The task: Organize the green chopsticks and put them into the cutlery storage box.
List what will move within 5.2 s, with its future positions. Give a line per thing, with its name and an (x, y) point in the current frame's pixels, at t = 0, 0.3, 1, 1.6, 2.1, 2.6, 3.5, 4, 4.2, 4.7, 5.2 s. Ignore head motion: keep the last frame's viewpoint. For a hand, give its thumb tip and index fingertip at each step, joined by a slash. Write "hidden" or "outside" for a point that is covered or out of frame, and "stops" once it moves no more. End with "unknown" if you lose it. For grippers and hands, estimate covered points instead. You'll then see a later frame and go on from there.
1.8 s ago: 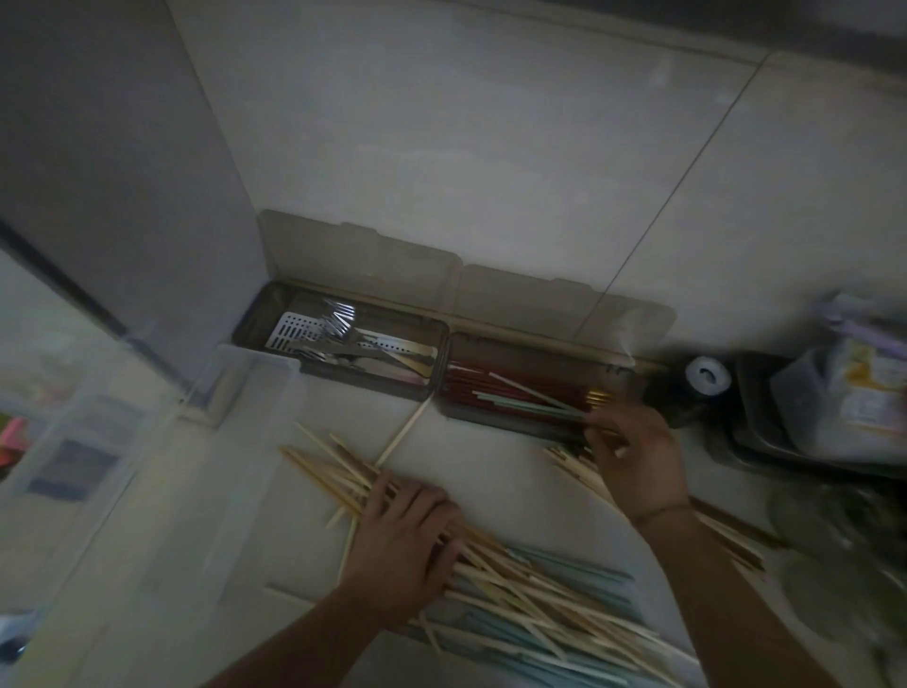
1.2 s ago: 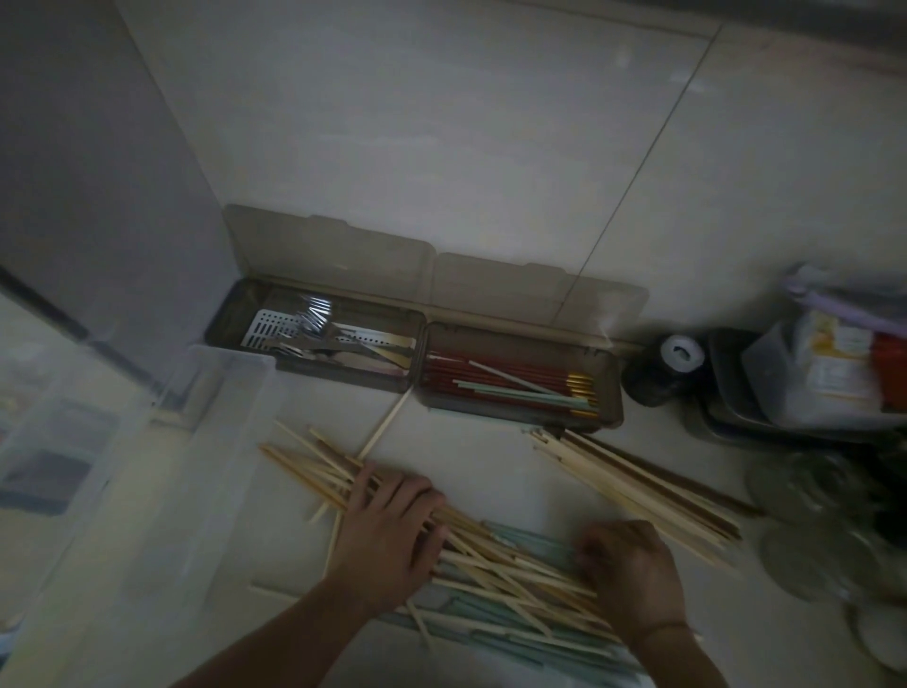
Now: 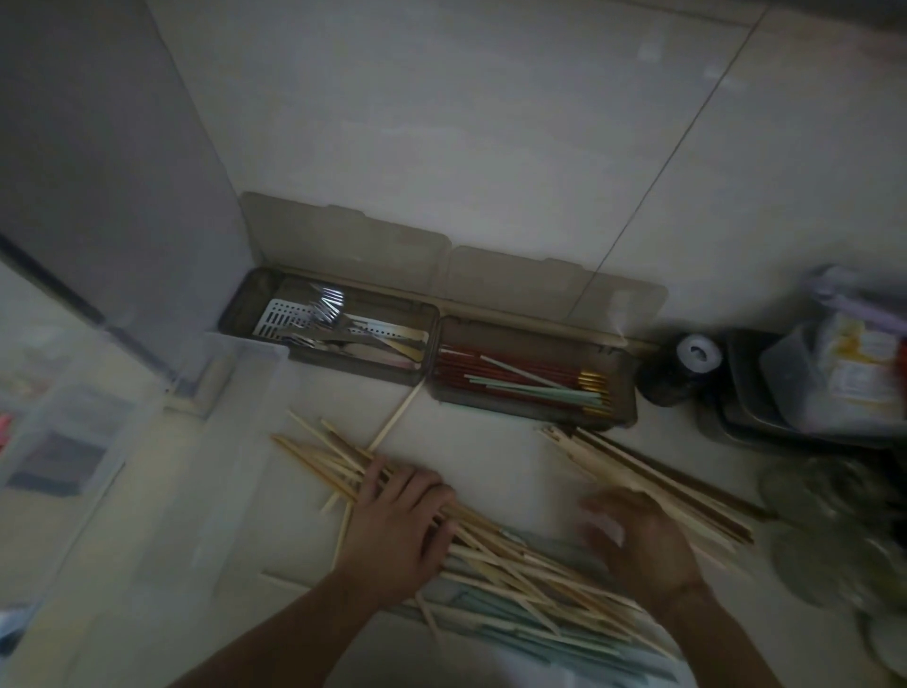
pile of wooden chopsticks: (456, 539) (456, 539) (456, 539) (456, 539) (456, 539) (456, 539) (456, 539) (456, 539) (456, 539) (456, 539) (461, 520)
green chopstick: (556, 545) (561, 544) (555, 396) (540, 391) hidden hidden hidden hidden hidden hidden hidden
green chopstick: (562, 552) (562, 552) (562, 552) (568, 544) (572, 540) (575, 539) (538, 390) (538, 390) (538, 390) hidden hidden
green chopstick: hidden hidden hidden hidden (571, 545) (571, 545) (571, 545) (577, 545) (632, 493) (543, 383) (538, 385)
left hand: (452, 521)/(449, 500) (452, 520)/(451, 498) (452, 521)/(449, 500) (453, 521)/(450, 500) (451, 519)/(450, 499) (452, 518)/(451, 499) (452, 521)/(449, 498) (451, 518)/(449, 499) (451, 519)/(450, 500) (450, 522)/(448, 499) (468, 479)/(458, 454)
right hand: (589, 539)/(581, 514) (603, 558)/(596, 561) (585, 389)/(580, 391) (593, 563)/(591, 554) (630, 558)/(626, 556) (632, 559)/(628, 565) (594, 420)/(591, 415) (641, 575)/(635, 574) (664, 500)/(657, 496) (589, 385)/(591, 382) (604, 625)/(602, 613)

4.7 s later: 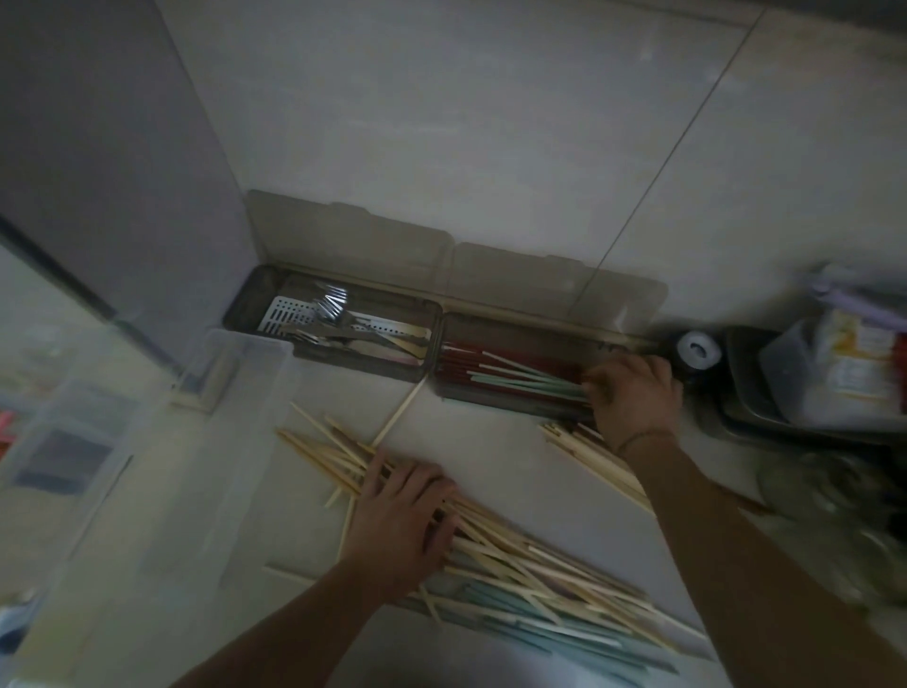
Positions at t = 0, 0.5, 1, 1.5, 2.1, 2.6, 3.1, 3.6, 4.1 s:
pile of wooden chopsticks: (459, 533) (463, 513) (466, 506) (461, 495) (466, 493) (466, 483) (463, 477) stops
green chopstick: hidden hidden hidden hidden (559, 562) (559, 562) (555, 573) (574, 529) (529, 357)
left hand: (454, 516)/(451, 494) (471, 474)/(461, 450) (476, 537)/(482, 512) (505, 572)/(515, 534) (496, 522)/(513, 524) (504, 547)/(515, 525) (490, 559)/(496, 551) (496, 491)/(508, 492) (497, 432)/(491, 390)
right hand: (591, 382)/(593, 379) (605, 617)/(603, 606) (567, 523)/(567, 516) (616, 580)/(608, 575) (630, 575)/(622, 569) (612, 583)/(608, 581) (605, 602)/(596, 592) (594, 560)/(608, 524) (566, 380)/(558, 370)

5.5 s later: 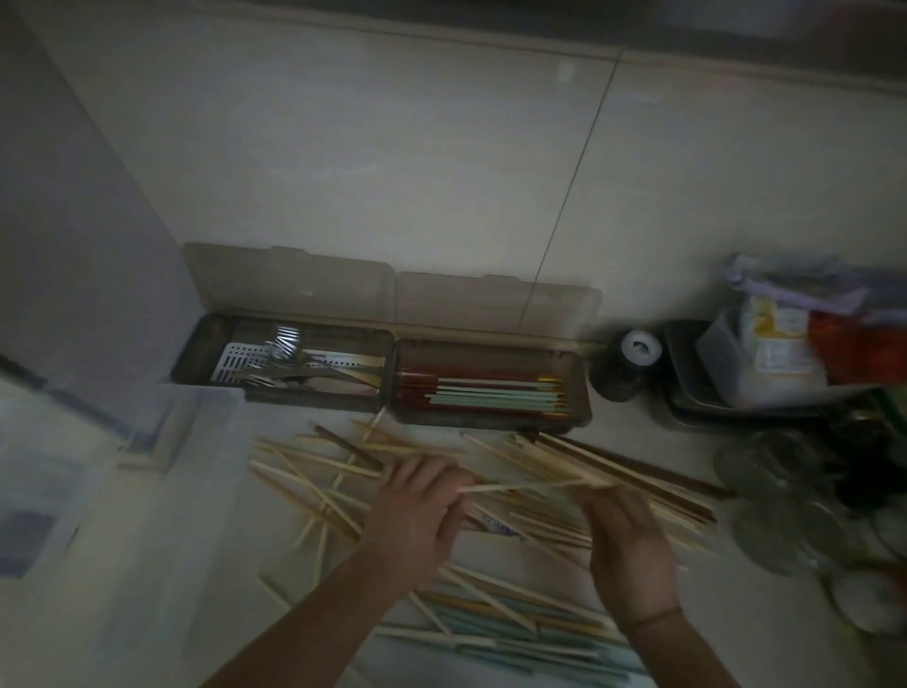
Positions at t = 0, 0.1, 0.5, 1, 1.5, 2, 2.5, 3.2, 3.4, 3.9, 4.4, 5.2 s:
green chopstick: (531, 492) (541, 430) (481, 393) (494, 396) hidden hidden hidden hidden hidden hidden hidden hidden
green chopstick: hidden hidden hidden hidden (533, 614) (529, 614) (546, 426) (514, 416) hidden hidden hidden hidden
red chopstick with gold tip: hidden hidden hidden hidden outside outside outside outside outside outside (508, 451) (494, 374)
left hand: (466, 494)/(473, 482) (449, 458)/(448, 425) (445, 459)/(432, 402) (480, 560)/(488, 553) (492, 635)/(497, 616) (483, 656)/(489, 614) (491, 621)/(479, 618) (493, 606)/(484, 595) (487, 601)/(484, 596) (487, 631)/(487, 619) (440, 439)/(434, 445) (442, 409)/(441, 389)
right hand: (591, 504)/(575, 492) (601, 448)/(581, 439) (521, 389)/(509, 387) (583, 533)/(575, 531) (578, 627)/(572, 624) (592, 617)/(573, 583) (655, 454)/(656, 457) (564, 568)/(553, 570) outside (573, 684)/(573, 675) (590, 455)/(589, 451) (554, 361)/(549, 354)

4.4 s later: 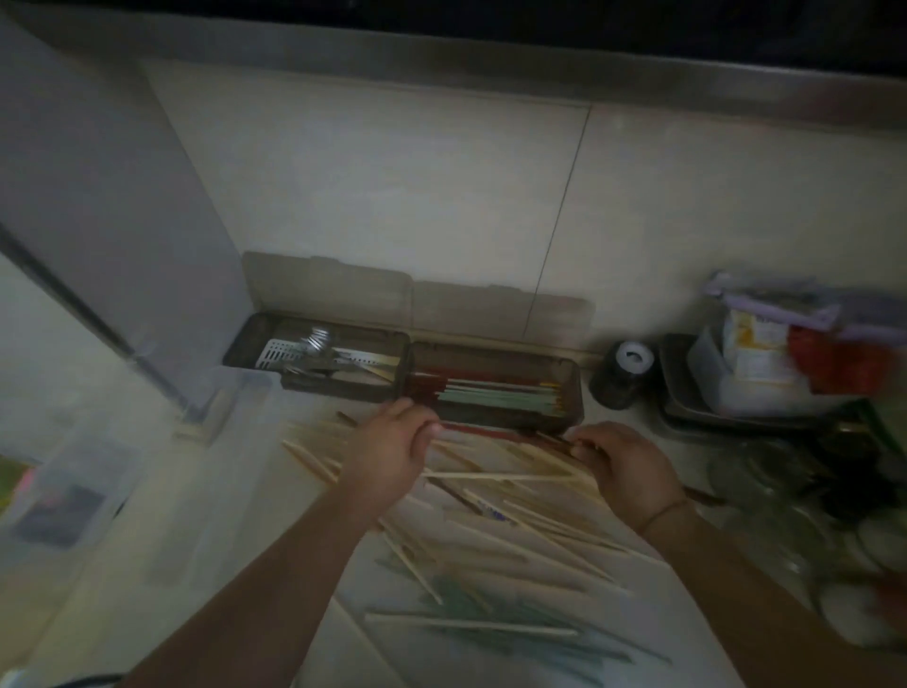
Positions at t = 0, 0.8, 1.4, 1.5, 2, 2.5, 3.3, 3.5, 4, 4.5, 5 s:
red chopstick with gold tip: (496, 434) (495, 376) (488, 380) hidden hidden hidden hidden hidden hidden hidden hidden
green chopstick: hidden hidden hidden hidden (544, 614) (544, 614) (520, 596) (522, 584) (517, 377) (513, 382) (481, 446)
left hand: (437, 420)/(434, 429) (445, 401)/(446, 386) (495, 603)/(504, 577) (497, 612)/(505, 576) (495, 604)/(502, 571) (498, 606)/(503, 571) (492, 607)/(489, 584) (492, 608)/(487, 585) (503, 606)/(499, 585) (510, 583)/(498, 577) (480, 450)/(485, 459)
right hand: (572, 445)/(573, 444) (552, 368)/(549, 362) (620, 595)/(613, 595) (606, 605)/(599, 601) (588, 630)/(589, 631) (602, 640)/(596, 638) (562, 610)/(553, 596) (562, 611)/(561, 591) (527, 383)/(516, 370) (508, 370)/(522, 375) (508, 476)/(496, 489)

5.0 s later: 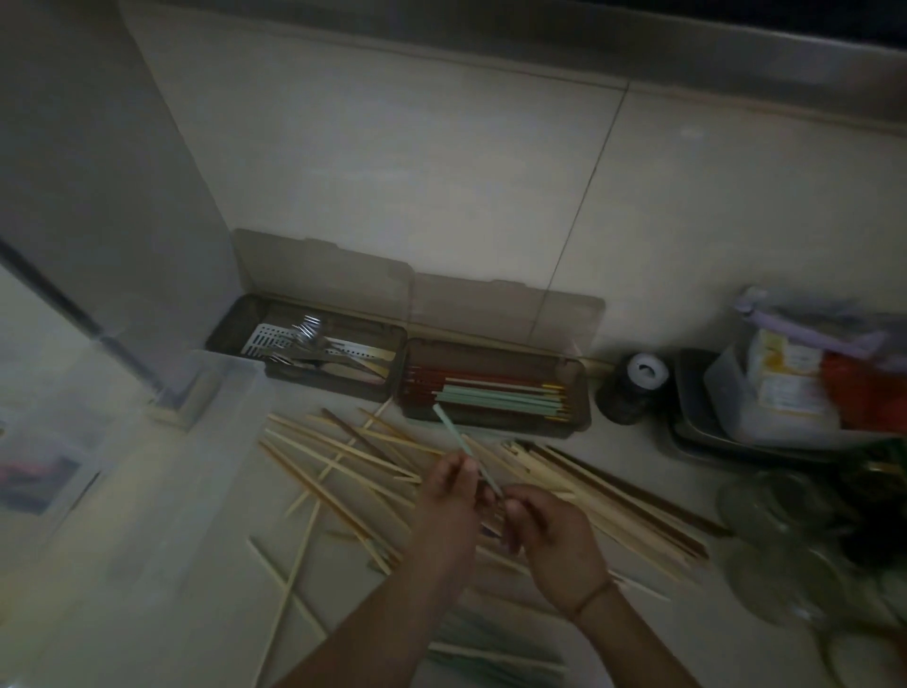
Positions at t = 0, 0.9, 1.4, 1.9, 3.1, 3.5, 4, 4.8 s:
green chopstick: (475, 457) (499, 398) hidden hidden hidden hidden hidden hidden
green chopstick: hidden hidden (530, 628) (550, 579) (506, 402) hidden hidden hidden
green chopstick: hidden hidden hidden hidden outside outside (560, 443) (508, 405)
left hand: (473, 461)/(478, 472) (500, 639)/(488, 629) (514, 639)/(494, 621) (520, 589)/(508, 578) outside/(499, 667) outside/(497, 670) outside/(495, 665) (482, 679)/(480, 667)
right hand: (502, 494)/(488, 506) (550, 421)/(547, 416) (555, 643)/(552, 639) (593, 583)/(583, 575) (613, 673)/(601, 659) outside (624, 461)/(614, 461) (560, 583)/(549, 579)

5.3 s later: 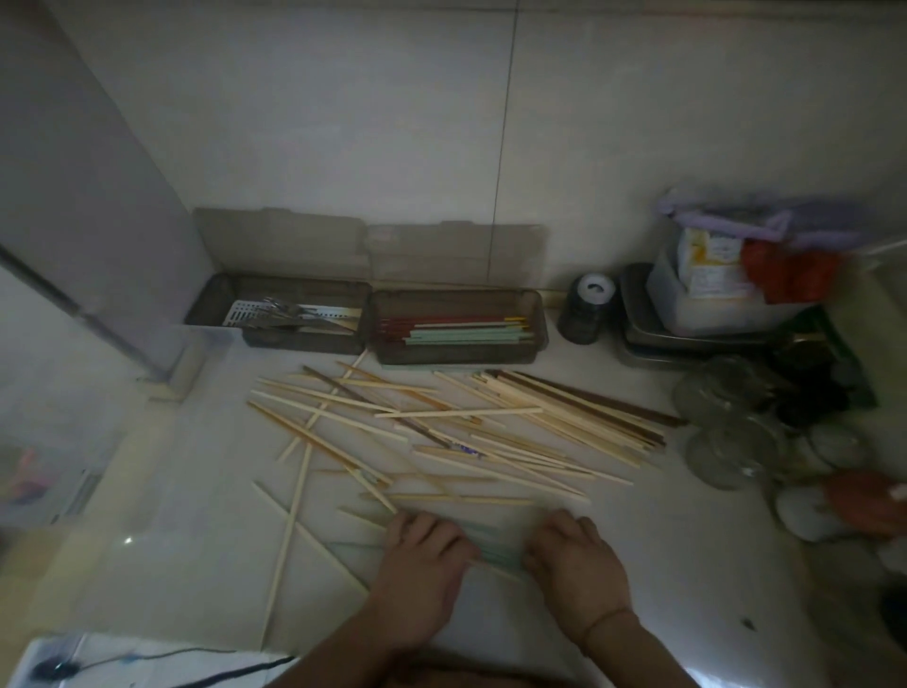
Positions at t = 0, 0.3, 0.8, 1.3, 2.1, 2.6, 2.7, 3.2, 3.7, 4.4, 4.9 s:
green chopstick: (496, 548) (486, 536) (560, 441) (506, 347) (465, 328) (464, 332) hidden hidden hidden hidden hidden
green chopstick: hidden hidden hidden hidden hidden (487, 547) (486, 547) (508, 492) (471, 320) stops
green chopstick: hidden hidden hidden hidden hidden hidden hidden (429, 503) (429, 503) (429, 503) (487, 493)
left hand: (467, 571)/(475, 560) (463, 577)/(476, 557) (501, 505)/(494, 453) (489, 404)/(498, 401) (456, 546)/(460, 541) (455, 542)/(452, 536) (450, 540)/(457, 534) (453, 503)/(448, 510) (453, 533)/(458, 499) (465, 547)/(450, 540) (464, 535)/(466, 525)
right hand: (528, 569)/(539, 574) (562, 612)/(553, 581) (619, 418)/(616, 413) (483, 383)/(479, 395) (507, 329)/(505, 324) (523, 558)/(519, 552) (525, 559)/(519, 558) (554, 475)/(542, 472) (528, 313)/(520, 318) (524, 427)/(517, 428) (547, 513)/(541, 517)

